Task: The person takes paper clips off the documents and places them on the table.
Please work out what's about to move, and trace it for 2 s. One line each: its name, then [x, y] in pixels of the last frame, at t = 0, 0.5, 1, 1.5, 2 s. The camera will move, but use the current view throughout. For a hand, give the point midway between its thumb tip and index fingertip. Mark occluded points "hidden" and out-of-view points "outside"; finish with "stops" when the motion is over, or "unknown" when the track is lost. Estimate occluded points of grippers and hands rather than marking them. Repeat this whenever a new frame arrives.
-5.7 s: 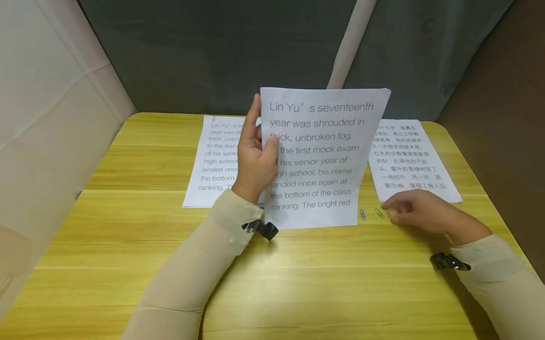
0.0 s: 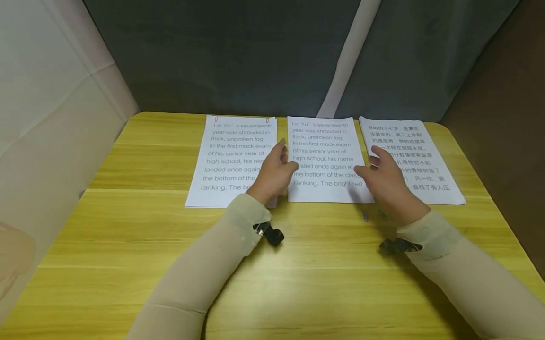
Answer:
left hand: [278, 150] [251, 142] [201, 140] [175, 137] [179, 140]
right hand: [352, 156] [322, 152] [284, 150] [269, 143] [266, 143]

